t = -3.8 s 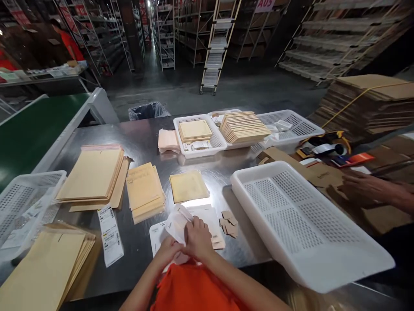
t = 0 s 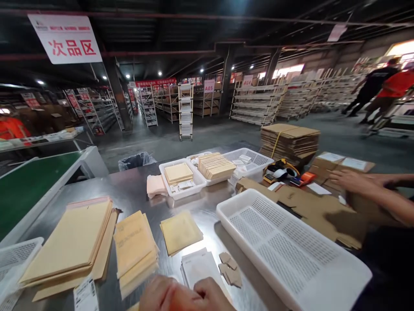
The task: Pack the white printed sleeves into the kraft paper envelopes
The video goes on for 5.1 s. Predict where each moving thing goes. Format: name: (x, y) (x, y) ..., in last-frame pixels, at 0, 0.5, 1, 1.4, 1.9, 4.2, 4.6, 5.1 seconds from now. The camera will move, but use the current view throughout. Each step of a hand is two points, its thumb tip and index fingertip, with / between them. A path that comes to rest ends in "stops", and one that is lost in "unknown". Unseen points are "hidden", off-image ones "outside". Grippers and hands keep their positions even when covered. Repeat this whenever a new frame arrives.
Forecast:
small kraft envelope: (181, 303) (176, 295) (176, 296) outside (174, 226) stops
white printed sleeve: hidden hidden (198, 269) (198, 269) (198, 269) (172, 296) (170, 293) (169, 298)
right hand: (190, 301)/(200, 308) (193, 287)/(187, 287) (196, 284)/(194, 289) (190, 301)/(190, 306) (200, 228)/(199, 222) (214, 245)/(217, 246) (180, 302)/(182, 299) (182, 294)/(183, 297)

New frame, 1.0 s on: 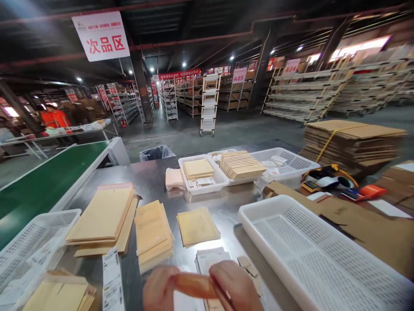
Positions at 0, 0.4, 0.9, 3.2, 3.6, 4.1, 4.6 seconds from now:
small kraft envelope: (193, 286) (194, 308) (190, 220) stops
white printed sleeve: (215, 268) (215, 268) (215, 268) (188, 285) (188, 282) (185, 286) (187, 260)
right hand: (215, 281)/(212, 285) (206, 295)/(206, 300) (218, 227)/(218, 221) (232, 248)/(236, 249) (194, 293)/(196, 291) (197, 286)/(197, 288) (195, 293)/(197, 273)

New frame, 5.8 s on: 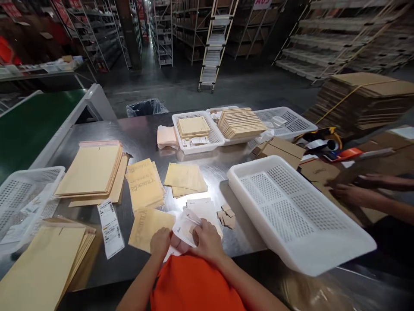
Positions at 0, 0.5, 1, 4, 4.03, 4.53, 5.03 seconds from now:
white printed sleeve: (187, 227) (179, 239) hidden hidden hidden hidden hidden
small kraft envelope: (151, 230) (151, 232) (163, 222) (183, 177) stops
white printed sleeve: (205, 214) (205, 214) (205, 214) (205, 214) (205, 219) (203, 218) (178, 233)
left hand: (167, 233)/(168, 236) (164, 235)/(167, 238) (183, 242)/(184, 244) (160, 236)/(150, 234) (160, 237)/(149, 234) (155, 235)/(152, 233) (165, 225)/(169, 224)
right hand: (190, 247)/(196, 236) (186, 246)/(184, 239) (184, 241)/(183, 223) (212, 199)/(214, 194) (211, 204)/(213, 199) (219, 218)/(217, 220) (194, 232)/(195, 235)

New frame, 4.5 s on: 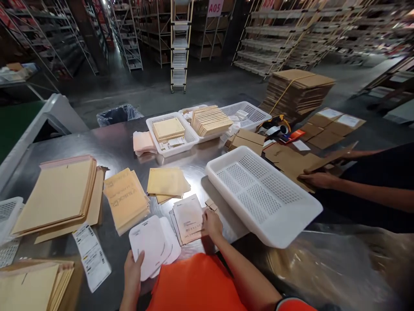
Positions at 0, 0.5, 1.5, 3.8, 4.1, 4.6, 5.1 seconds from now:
white printed sleeve: (190, 219) (165, 241) (165, 244) hidden (182, 224) (173, 230) (172, 238)
small kraft envelope: (125, 197) (125, 197) (125, 197) (127, 196) (120, 204) (139, 243) (130, 242)
left hand: (144, 249)/(141, 248) (152, 236)/(157, 233) (153, 237)/(154, 237) (134, 219)/(138, 214) (117, 217)/(120, 220) (160, 239)/(162, 239) (141, 236)/(141, 238)
right hand: (205, 215)/(204, 217) (183, 235)/(184, 238) (183, 229)/(183, 229) unknown

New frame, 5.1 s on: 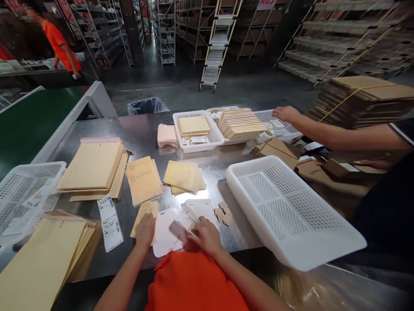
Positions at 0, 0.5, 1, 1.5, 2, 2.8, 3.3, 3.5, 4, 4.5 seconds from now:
white printed sleeve: (183, 226) (183, 228) (178, 233) (182, 231) hidden hidden hidden hidden hidden hidden
small kraft envelope: (145, 219) (154, 227) (153, 231) (168, 220) (167, 218) (171, 212) (167, 213) (161, 218) (169, 242) (176, 241)
left hand: (153, 218)/(152, 220) (172, 236)/(173, 236) (166, 229)/(169, 230) (176, 230)/(179, 233) (178, 225)/(181, 224) (177, 224)/(180, 223) (181, 226)/(184, 219) (176, 215)/(177, 213) (178, 214)/(181, 219) (185, 220)/(188, 223)
right hand: (190, 234)/(195, 234) (189, 240)/(193, 237) (187, 237)/(185, 233) (182, 232)/(185, 231) (180, 236)/(178, 218) (177, 233)/(185, 202) (182, 222)/(178, 204) (183, 242)/(177, 210) (191, 235)/(184, 208) unknown

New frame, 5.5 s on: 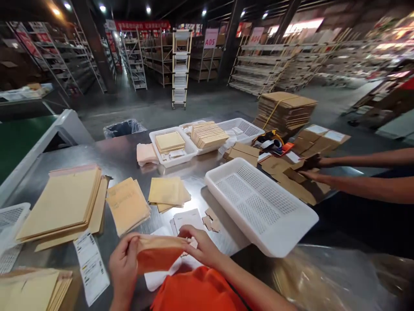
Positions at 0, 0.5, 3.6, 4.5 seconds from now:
small kraft envelope: (159, 253) (162, 252) (167, 186) (167, 186)
white printed sleeve: (190, 224) (190, 224) (160, 255) (168, 251)
left hand: (135, 239)/(138, 239) (142, 234)/(147, 234) (146, 255)/(142, 252) (156, 249)/(157, 250)

